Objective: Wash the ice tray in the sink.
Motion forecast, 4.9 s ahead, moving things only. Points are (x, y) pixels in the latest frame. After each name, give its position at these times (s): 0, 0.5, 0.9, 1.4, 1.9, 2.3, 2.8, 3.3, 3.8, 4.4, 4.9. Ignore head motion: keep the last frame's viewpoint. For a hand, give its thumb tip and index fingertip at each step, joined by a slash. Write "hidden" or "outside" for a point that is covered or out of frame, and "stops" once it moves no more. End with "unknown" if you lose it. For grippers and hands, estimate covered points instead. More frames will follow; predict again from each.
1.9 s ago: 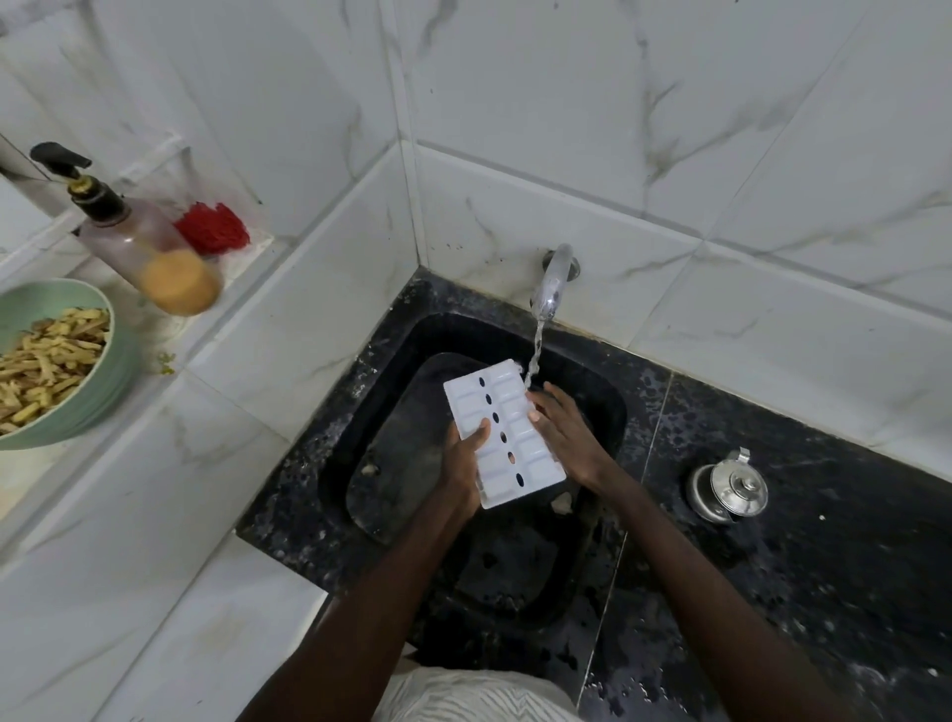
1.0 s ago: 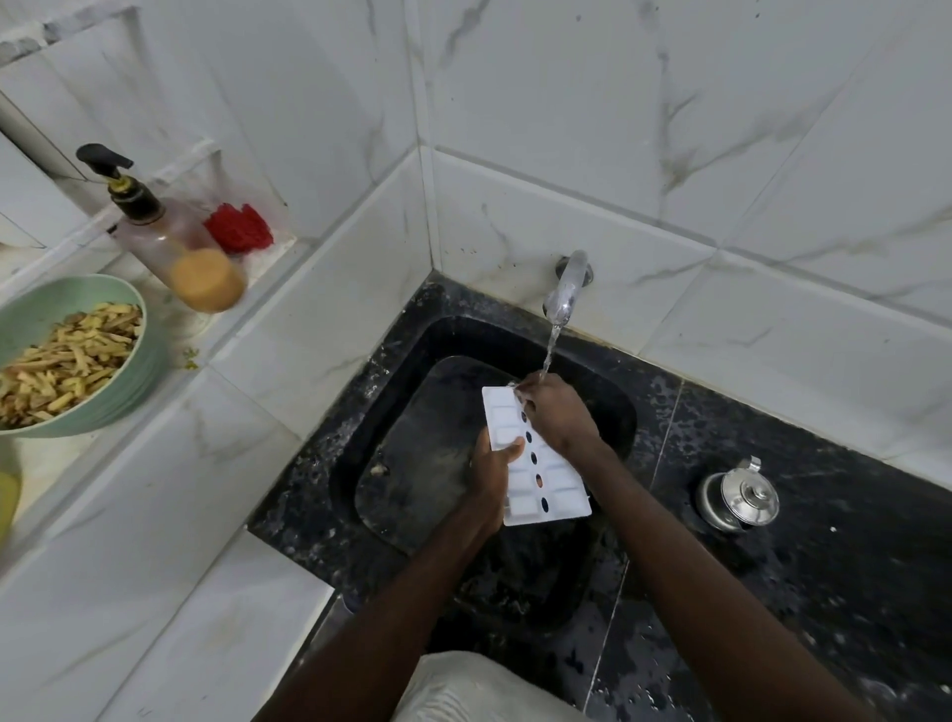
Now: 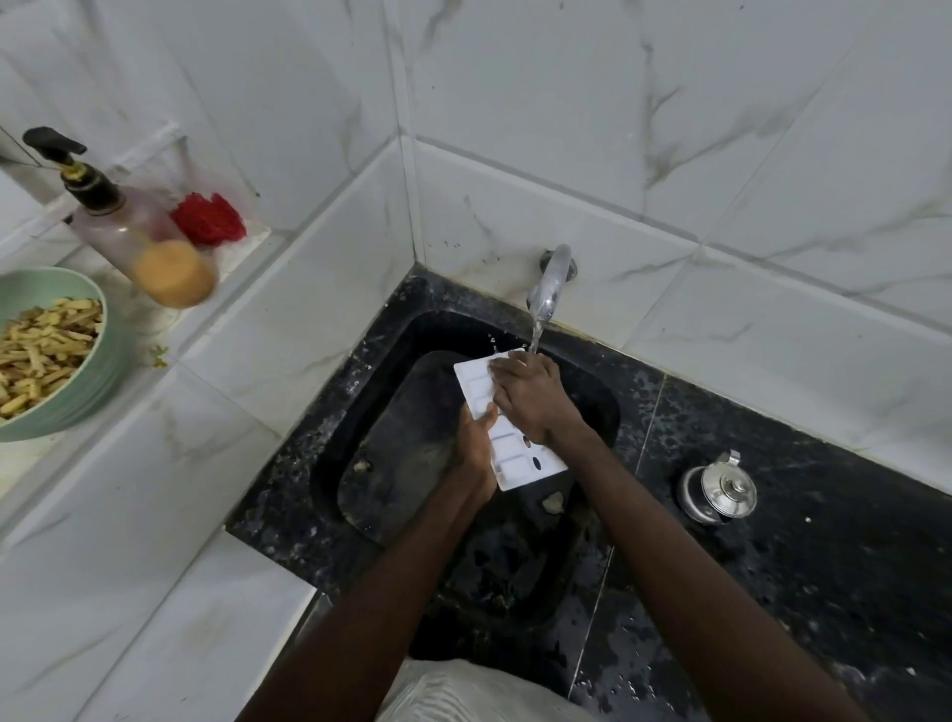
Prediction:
white ice cube tray: (509, 423) (494, 421) (468, 412) (452, 409) (461, 418) (469, 415) (465, 406) (485, 411) (510, 427) (519, 439) (465, 407)
left hand: (496, 403)/(489, 400) (485, 409)/(479, 401) (458, 411)/(454, 404) (440, 413)/(425, 413) (455, 415)/(431, 423) (461, 419)/(442, 417) (459, 407)/(445, 402) (481, 410)/(469, 402) (500, 411)/(487, 404) (501, 419)/(502, 407) (466, 385)/(478, 400)
right hand: (499, 388)/(493, 375) (506, 408)/(498, 401) (488, 451)/(487, 448) (517, 462)/(513, 450) (517, 434)/(538, 407) (513, 435)/(530, 398) (505, 439)/(504, 398) (530, 428)/(531, 393) (516, 409)/(521, 377) (504, 412)/(510, 377) (486, 451)/(492, 410)

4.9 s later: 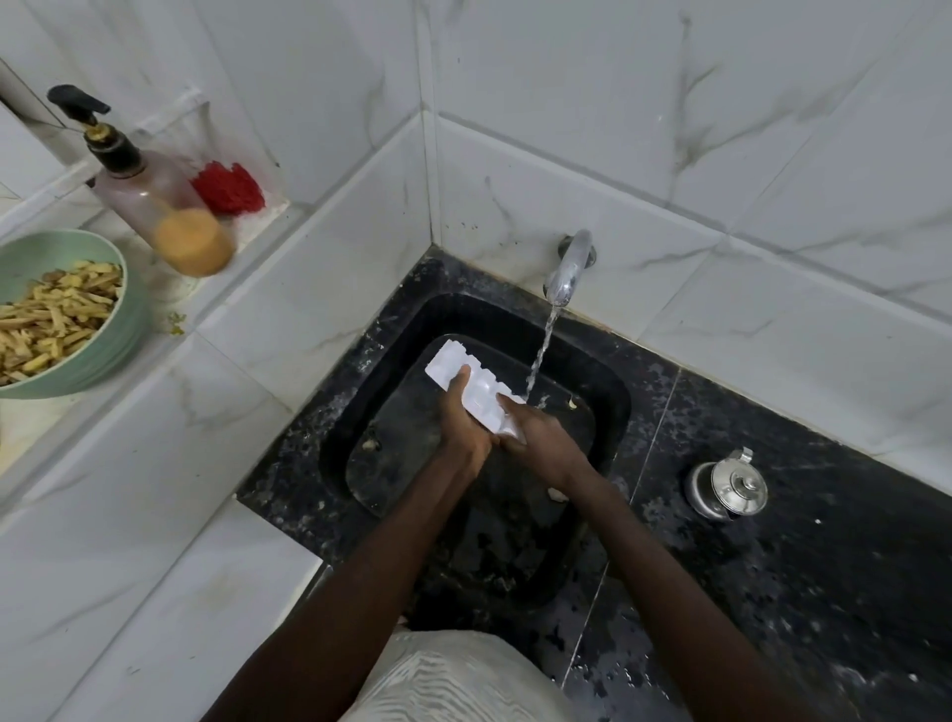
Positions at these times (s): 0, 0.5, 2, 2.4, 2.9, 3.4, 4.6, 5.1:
white ice cube tray: (476, 390) (498, 406) (499, 419) (505, 415) (502, 413) (495, 398) (470, 375) (475, 384)
left hand: (478, 368)/(490, 384) (415, 368)/(463, 392) (491, 428)/(490, 405) (498, 420)/(498, 396) (495, 420)/(496, 397) (489, 405)/(485, 385) (468, 374)/(456, 375) (479, 383)/(459, 382)
right hand: (494, 435)/(502, 395) (531, 419)/(518, 393) (532, 385)/(526, 363) (525, 395)/(526, 371) (528, 391)/(529, 375) (529, 398)/(528, 380) (543, 416)/(552, 372) (536, 421)/(535, 384)

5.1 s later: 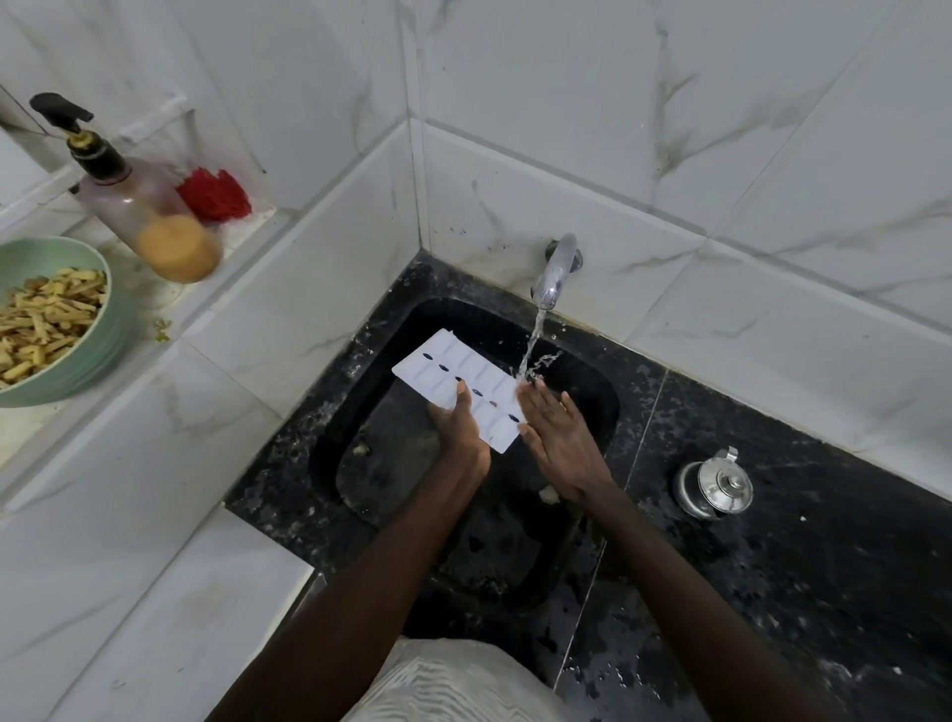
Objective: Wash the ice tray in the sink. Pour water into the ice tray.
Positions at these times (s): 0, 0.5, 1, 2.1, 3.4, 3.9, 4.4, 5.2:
white ice cube tray: (464, 387) (498, 405) (521, 425) (449, 417) (435, 440) (442, 440) (441, 429) (473, 458)
left hand: (468, 387)/(448, 386) (501, 398)/(490, 396) (512, 410)/(509, 399) (451, 414)/(452, 411) (429, 434)/(433, 432) (434, 434)/(440, 434) (432, 423)/(445, 418) (453, 455)/(459, 446)
right hand: (525, 424)/(524, 386) (528, 409)/(531, 374) (515, 390)/(522, 354) (506, 440)/(497, 426) unknown

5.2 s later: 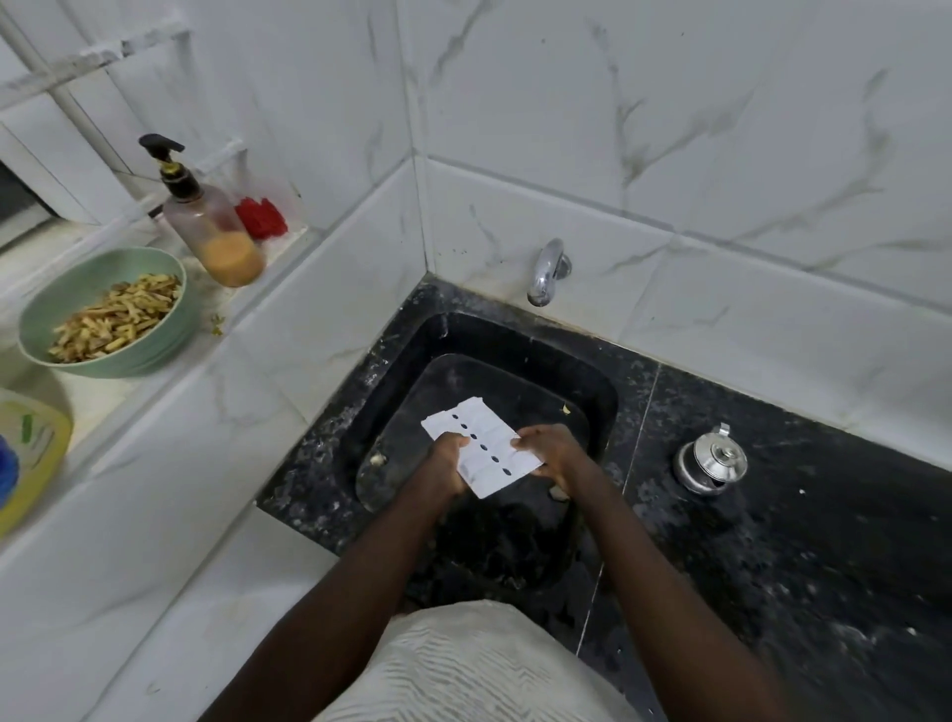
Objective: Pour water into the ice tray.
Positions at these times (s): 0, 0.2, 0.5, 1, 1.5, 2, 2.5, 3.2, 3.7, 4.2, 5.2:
white ice cube tray: (483, 447) (489, 455) (492, 462) (511, 476) (564, 503) (642, 547) (664, 555) stops
small lidded steel pot: (711, 462) (711, 462) (711, 462) (711, 462) (711, 462) (711, 462) (711, 462) (711, 463) (730, 494) (760, 525) (755, 519)
left hand: (465, 442)/(470, 438) (453, 435)/(467, 444) (432, 430)/(462, 447) (437, 433)/(475, 448) (510, 483)/(513, 484) (577, 541)/(574, 520) (581, 556)/(581, 521) (625, 629)/(585, 548) (586, 627)/(582, 548) (585, 647)/(580, 550) (586, 643)/(580, 549)
right hand: (512, 449)/(514, 441) (515, 453)/(519, 439) (518, 465)/(522, 444) (558, 506)/(541, 483) (637, 523)/(622, 514) (708, 627)/(708, 586) (739, 609)/(734, 578) (717, 440)/(721, 443) (747, 480)/(754, 480) (773, 509)/(779, 508) (769, 510)/(779, 501)

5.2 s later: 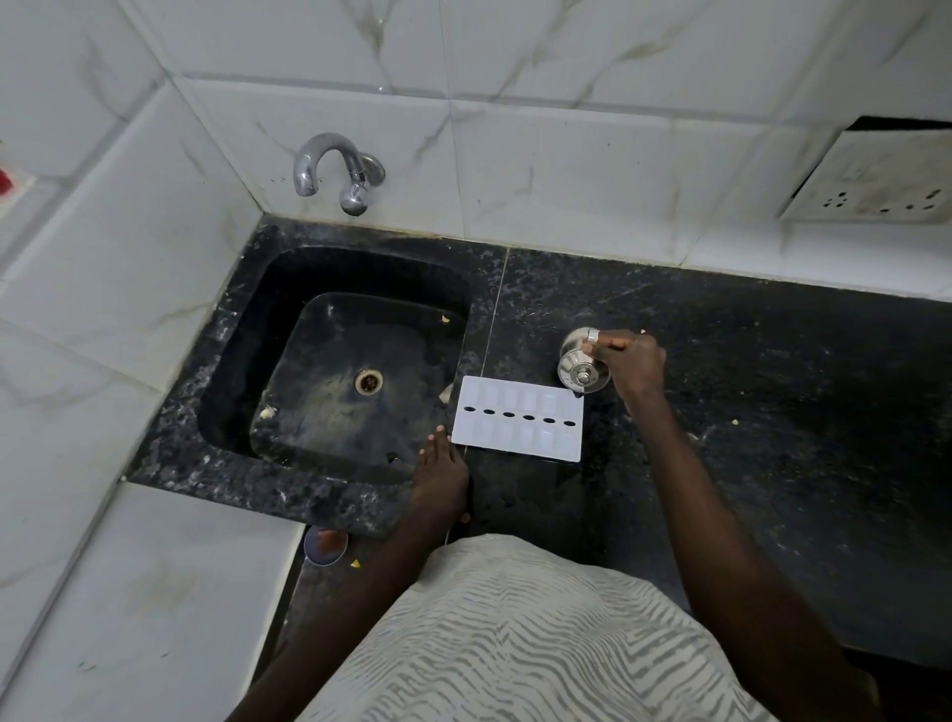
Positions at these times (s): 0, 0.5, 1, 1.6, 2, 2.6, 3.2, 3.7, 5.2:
small lidded steel pot: (585, 362) (586, 359) (587, 357) (584, 357) (567, 357) (562, 349) (563, 347) (565, 346) (542, 343)
right hand: (587, 349)/(597, 339) (587, 349)/(596, 338) (587, 348)/(597, 338) (589, 339)/(601, 332) (569, 342)/(580, 334) (562, 342)/(571, 331) (563, 340)/(571, 327) (565, 339)/(573, 329) (543, 337)/(551, 328)

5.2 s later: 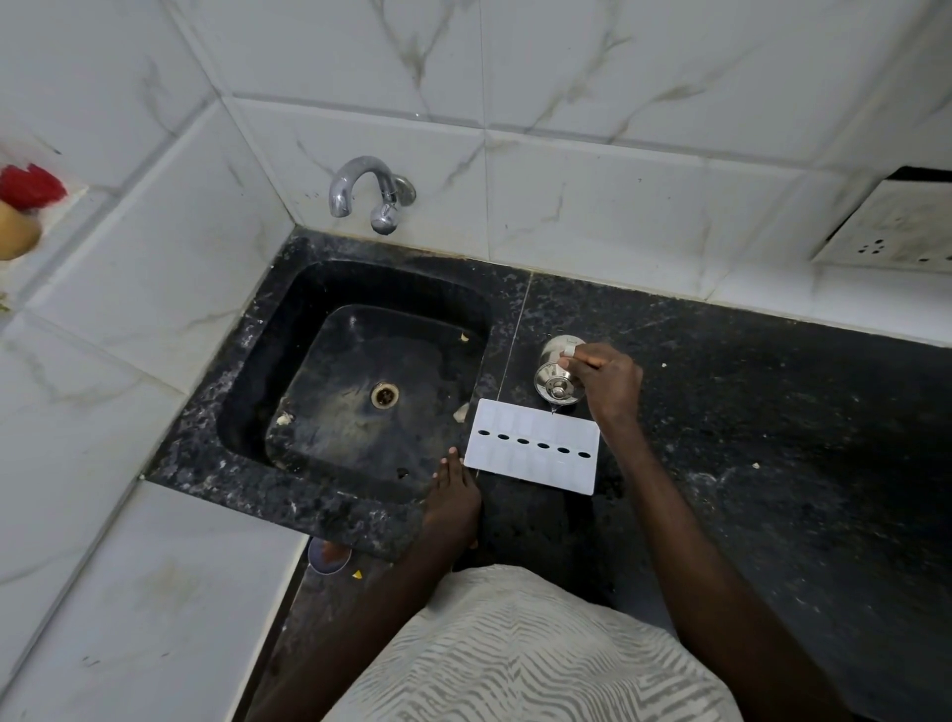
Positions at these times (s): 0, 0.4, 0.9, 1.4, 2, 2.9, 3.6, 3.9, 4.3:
small lidded steel pot: (561, 372) (558, 382) (541, 377) (530, 372) (533, 371) (516, 358) (501, 357) (490, 353) (489, 351)
left hand: (467, 539)/(456, 457) (467, 539)/(455, 457) (463, 527)/(454, 456) (463, 537)/(454, 457) (465, 542)/(455, 457) (465, 534)/(454, 456) (463, 518)/(453, 455) stops
right hand: (562, 367)/(571, 358) (561, 360)/(569, 357) (540, 363)/(549, 363) (532, 367)/(538, 360) (537, 356)/(543, 355) (516, 351)/(524, 344) (503, 343)/(512, 339) (491, 347)/(495, 338) (488, 346)/(492, 336)

